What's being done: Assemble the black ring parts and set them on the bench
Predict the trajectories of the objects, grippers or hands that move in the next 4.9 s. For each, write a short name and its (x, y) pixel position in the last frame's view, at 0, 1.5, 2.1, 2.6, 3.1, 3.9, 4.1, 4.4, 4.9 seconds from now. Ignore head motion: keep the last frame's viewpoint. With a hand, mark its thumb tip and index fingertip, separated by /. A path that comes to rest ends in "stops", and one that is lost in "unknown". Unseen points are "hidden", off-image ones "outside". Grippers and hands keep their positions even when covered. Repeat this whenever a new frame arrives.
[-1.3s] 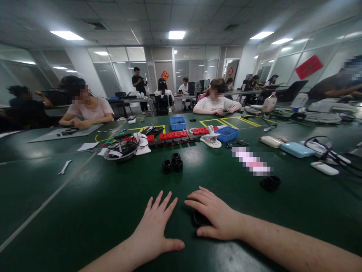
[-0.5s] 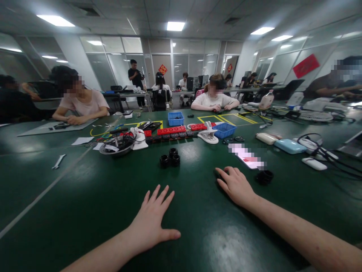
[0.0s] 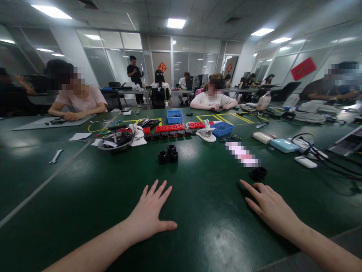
black ring assembly: hidden hidden (268, 167) (261, 170) stops

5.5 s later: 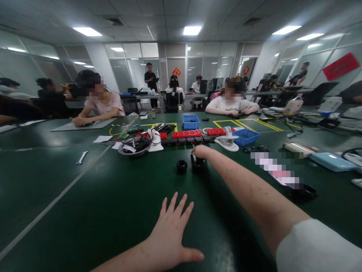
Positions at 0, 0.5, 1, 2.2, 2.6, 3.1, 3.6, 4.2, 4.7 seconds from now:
black ring assembly: (196, 158) (205, 163) (216, 169) hidden (194, 244) (192, 240) (190, 235) (194, 239) (194, 238)

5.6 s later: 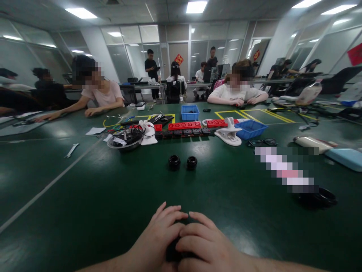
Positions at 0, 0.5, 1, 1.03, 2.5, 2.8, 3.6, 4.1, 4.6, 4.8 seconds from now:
black ring assembly: (178, 243) (185, 244) (185, 249) (185, 249) (179, 252) (176, 251) (184, 254) (176, 252) (188, 252) (186, 256)
left hand: (180, 267)/(189, 233) (180, 268)/(192, 234) (182, 270)/(191, 232) (182, 270)/(191, 233) (182, 270)/(192, 238) (182, 268)/(192, 236) (181, 264)/(192, 237) (183, 263)/(192, 232) outside/(194, 231) (181, 265)/(191, 237)
right hand: (184, 268)/(180, 267) outside (180, 266)/(181, 236) (181, 264)/(181, 239) (183, 268)/(180, 264) outside/(180, 269) (181, 268)/(179, 246) outside outside/(181, 238) (183, 269)/(183, 252)

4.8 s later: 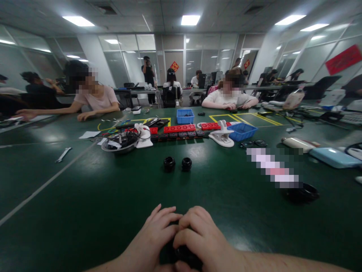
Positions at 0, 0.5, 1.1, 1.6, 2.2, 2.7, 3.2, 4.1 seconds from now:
black ring assembly: (180, 254) (172, 253) (182, 249) (172, 253) (172, 251) (180, 254) (171, 250) (179, 254)
left hand: (176, 266)/(186, 237) (177, 268)/(186, 237) (176, 267)/(188, 230) (177, 265)/(188, 235) (179, 269)/(189, 225) (173, 264)/(188, 233) (175, 265)/(187, 229) (172, 260)/(185, 236)
right hand: (176, 264)/(176, 248) (177, 269)/(178, 268) outside/(177, 234) (176, 265)/(174, 263) (179, 270)/(171, 253) (177, 265)/(173, 247) outside (179, 259)/(174, 247)

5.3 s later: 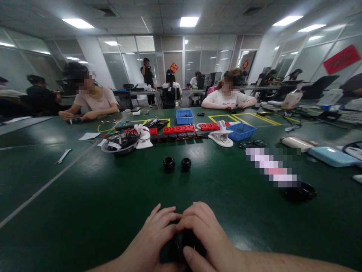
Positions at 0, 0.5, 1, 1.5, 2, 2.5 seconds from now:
black ring assembly: (180, 245) (174, 253) (175, 247) (180, 251) (171, 253) (182, 249)
left hand: (173, 260)/(188, 228) (174, 261)/(186, 237) (177, 265)/(188, 229) (173, 263)/(187, 233) (176, 263)/(187, 236) (182, 271)/(188, 227)
right hand: (186, 252)/(177, 232) (182, 258)/(172, 256) outside/(170, 268) (178, 261)/(173, 245) outside outside/(170, 229)

